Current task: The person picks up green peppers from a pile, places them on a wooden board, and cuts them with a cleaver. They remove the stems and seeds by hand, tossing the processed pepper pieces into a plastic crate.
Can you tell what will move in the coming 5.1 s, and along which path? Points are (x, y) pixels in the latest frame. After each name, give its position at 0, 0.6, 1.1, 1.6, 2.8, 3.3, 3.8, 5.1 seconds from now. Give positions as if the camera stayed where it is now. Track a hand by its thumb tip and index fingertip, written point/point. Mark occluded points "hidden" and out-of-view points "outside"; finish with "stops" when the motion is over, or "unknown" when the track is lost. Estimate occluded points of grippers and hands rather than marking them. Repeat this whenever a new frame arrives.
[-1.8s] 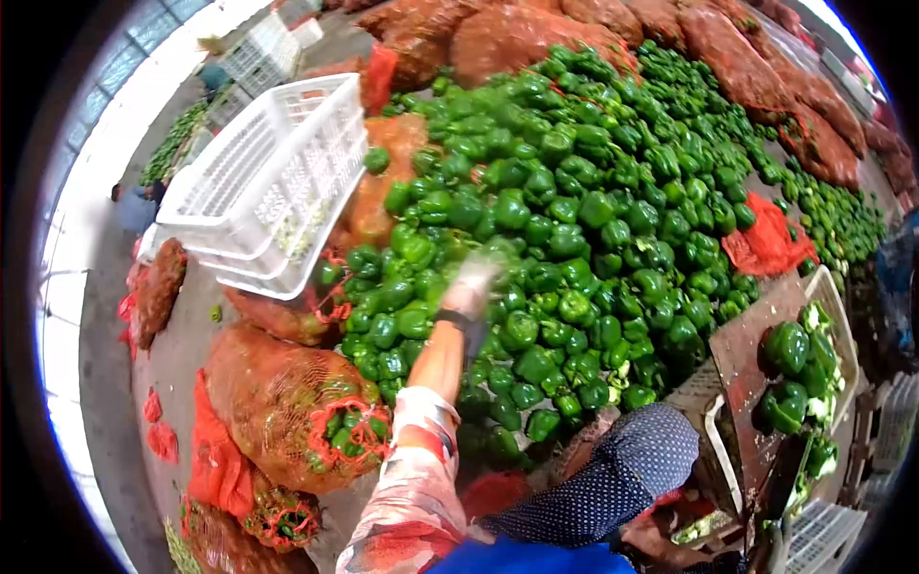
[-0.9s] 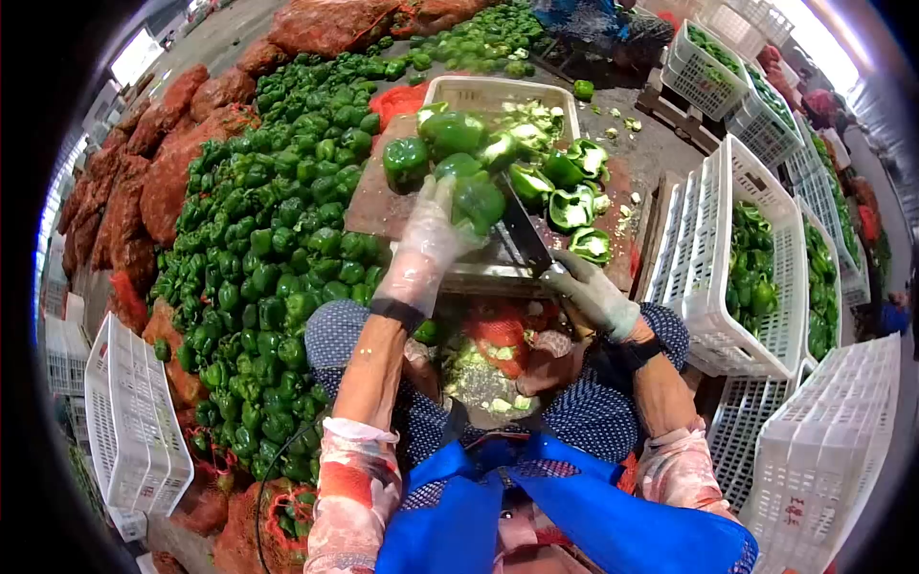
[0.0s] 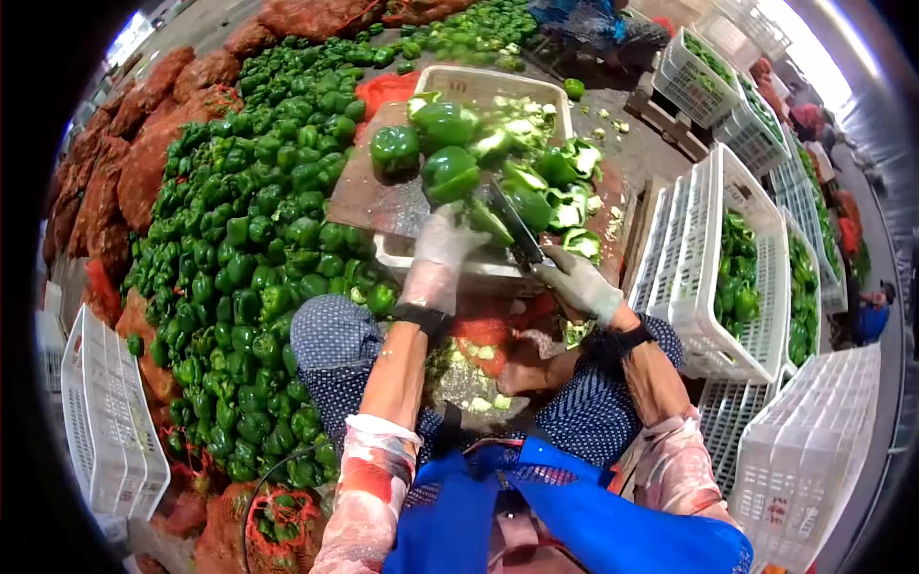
cleaver with wooden handle: (517, 230) (499, 224) (498, 221) (489, 219) (524, 240) (524, 183) (472, 240) (432, 207)
green bell pepper: hidden hidden hidden hidden (467, 218) (463, 217) (447, 229) (376, 191)
left hand: (485, 229)/(475, 207) (302, 225)/(291, 203) (260, 392)/(260, 386) (307, 358)/(308, 356) (481, 223)/(470, 187) (462, 231)/(451, 211) (441, 223)/(432, 217) (350, 172)/(340, 171)
right hand: (540, 271)/(544, 248) (538, 262)/(532, 249) (534, 259)/(530, 245) (526, 260)/(524, 244) (559, 290)/(551, 267) (552, 269)/(542, 245) (501, 276)/(499, 261) (483, 249)/(463, 232)

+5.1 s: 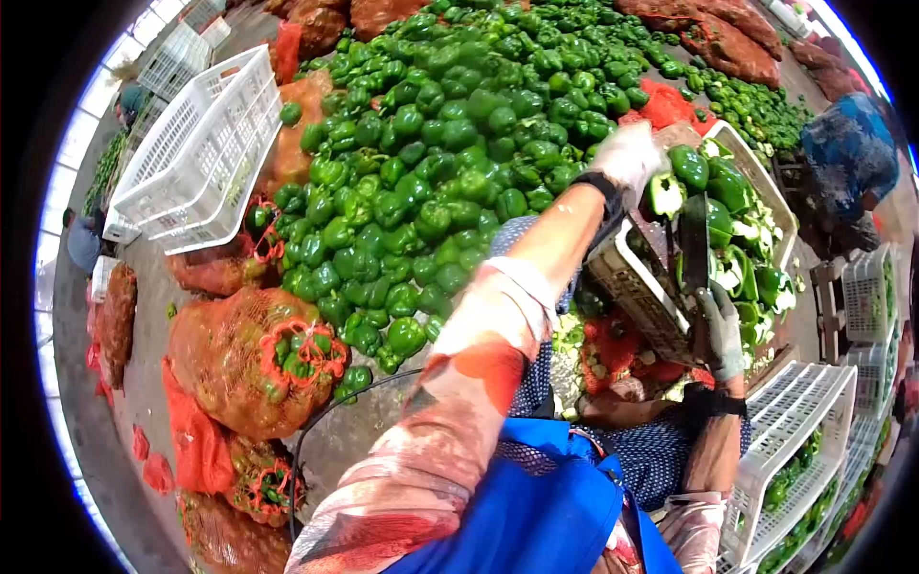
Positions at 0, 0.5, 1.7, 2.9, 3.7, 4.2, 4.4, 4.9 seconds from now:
cleaver with wooden handle: (696, 247) (691, 253) (690, 246) (735, 293) (810, 342) (787, 369) stops
green pepper half: hidden hidden hidden (746, 364) (746, 364) (746, 364) (746, 364) (729, 324)
left hand: (667, 165)/(653, 154) (350, 212)/(353, 205) (511, 209)/(513, 202) (690, 242)/(688, 230) (682, 236)/(681, 231) (665, 241)/(662, 224) (662, 255)/(665, 229) (658, 239)/(662, 227)
right hand: (703, 308)/(702, 285) (700, 305)/(703, 290) (694, 313)/(699, 292) (717, 357)/(729, 334) (785, 364)/(792, 358) (765, 372)/(759, 372) (756, 360)/(758, 362) (746, 319)/(749, 319)

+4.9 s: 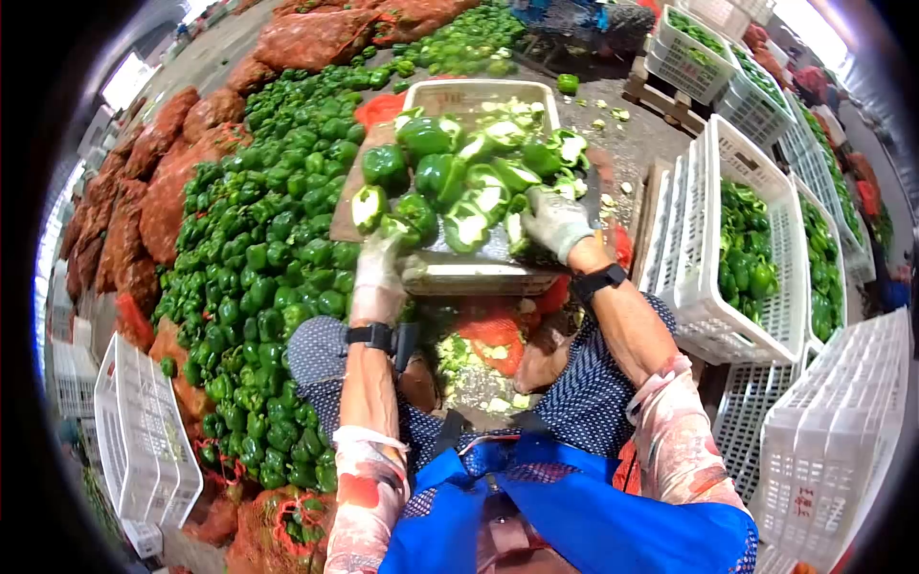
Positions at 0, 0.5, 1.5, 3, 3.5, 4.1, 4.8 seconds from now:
green pepper half: (518, 230) (492, 226) (461, 279) (452, 257) (458, 256) (460, 252) (448, 243)
left hand: (398, 238)/(397, 226) (384, 236)/(393, 239) (443, 243)/(449, 220) (441, 254)/(459, 246) (447, 264)/(467, 240) (464, 283)/(451, 232) (443, 284)/(435, 251)
right hand: (524, 211)/(534, 205) (515, 204)/(514, 186) (460, 298)/(448, 258) (457, 287)/(437, 259) (461, 286)/(439, 283) (452, 260)/(441, 245) (449, 276)/(443, 243)

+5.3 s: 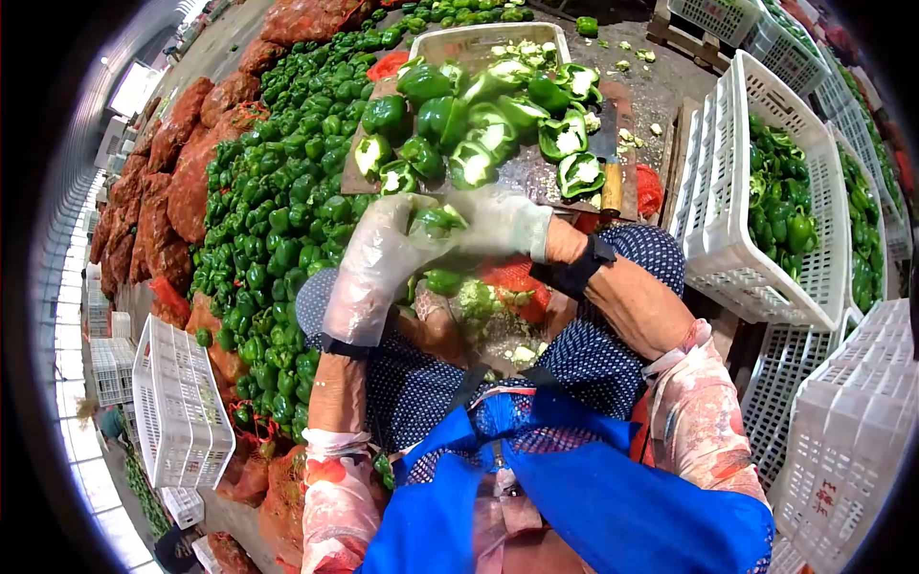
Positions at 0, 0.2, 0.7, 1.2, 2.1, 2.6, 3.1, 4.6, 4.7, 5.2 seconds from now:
green pepper half: (435, 222) (436, 214) (436, 196) (420, 209) (402, 227) (424, 198) (437, 221) hidden hidden hidden
green pepper half: (471, 165) (471, 165) (471, 165) (471, 165) (471, 165) (471, 165) hidden (449, 175) (447, 172) (409, 208)
left hand: (458, 240)/(444, 213) (443, 230)/(428, 220) (403, 210)/(450, 189) (435, 214)/(426, 199) (408, 233)/(374, 172) (426, 215)/(410, 177) (439, 230)/(427, 197) (440, 200)/(440, 183) (438, 197)/(441, 183) (386, 198)/(410, 178)
right hand: (439, 249)/(450, 220) (439, 227)/(450, 200) (445, 216)/(429, 186) (435, 216)/(434, 183) (451, 220)/(433, 201) (440, 215)/(434, 163) (444, 199)/(442, 188) (472, 176)/(467, 150) (470, 185)/(462, 153) (445, 200)/(433, 174)

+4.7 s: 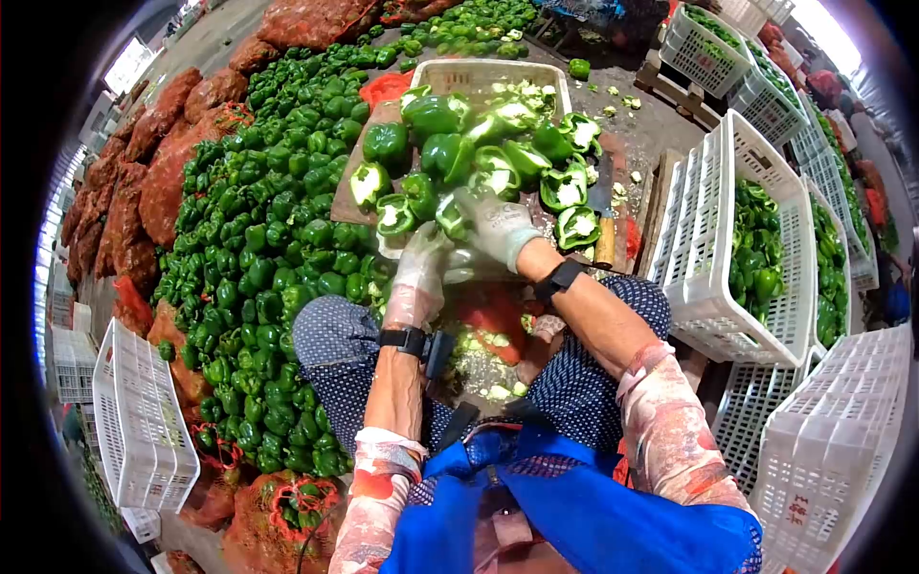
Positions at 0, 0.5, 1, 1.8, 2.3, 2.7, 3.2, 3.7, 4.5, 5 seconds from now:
green pepper half: (454, 215) (423, 252) (444, 230) (388, 285) (376, 254) (361, 301) (427, 277) (489, 252) hidden hidden
green pepper half: (577, 227) (577, 227) (577, 227) (577, 227) (577, 227) (577, 227) (577, 227) (577, 227) (572, 226) (534, 251)
left hand: (437, 238)/(438, 222) (397, 238)/(419, 219) (433, 234)/(438, 201) (398, 280)/(404, 237) (366, 276)/(370, 249) (314, 284)/(370, 244) (391, 268)/(418, 234) (378, 259)/(442, 228) (446, 255)/(470, 242) (495, 237)/(529, 237)
right hand: (473, 230)/(466, 195) (457, 247)/(447, 219) (455, 234)/(445, 224) (413, 316)/(390, 284) (431, 259)/(419, 226) (425, 272)/(414, 248) (470, 251)/(459, 227) (503, 253)/(482, 227) (581, 217)/(587, 205) (551, 231)/(548, 219)

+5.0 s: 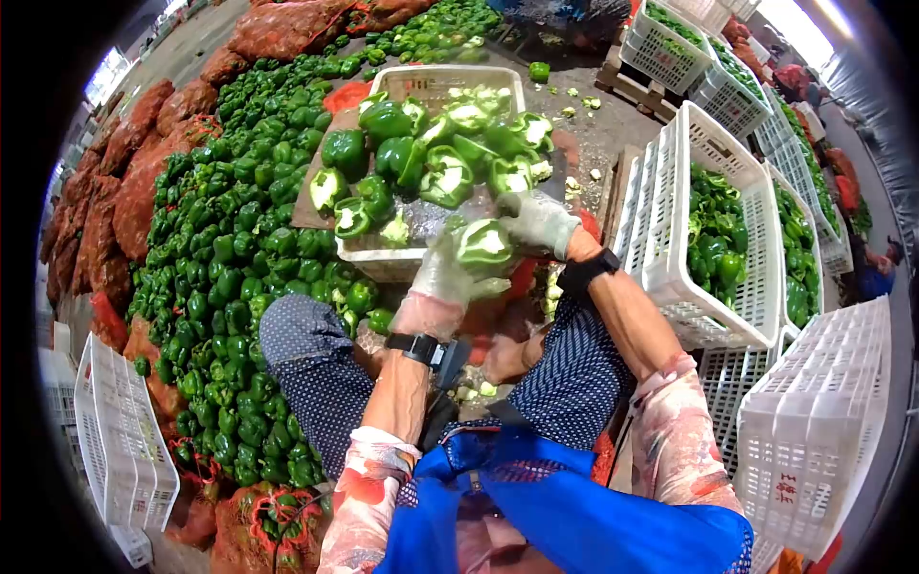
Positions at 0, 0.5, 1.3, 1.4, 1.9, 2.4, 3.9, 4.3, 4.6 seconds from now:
green pepper half: (484, 244) (417, 240) (424, 271) (417, 267) (429, 277) (420, 268) hidden hidden hidden
green pepper half: (510, 177) (510, 177) (510, 177) (510, 177) (510, 177) (510, 177) (510, 180) (482, 203) (426, 262)
left hand: (445, 232)/(479, 231) (415, 242)/(408, 208) (402, 244)/(409, 209) (389, 245)/(394, 209) (416, 254)/(421, 214) (418, 252)/(419, 211) (380, 241)/(403, 224) (405, 241)/(432, 236) (382, 240)/(423, 213)
right hand: (501, 224)/(499, 213) (433, 241)/(432, 229) (442, 248)/(433, 241) (448, 232)/(441, 213) (423, 248)/(418, 245) (418, 273)/(416, 258) (523, 167)/(522, 148) (495, 194)/(496, 178) (439, 244)/(430, 214)

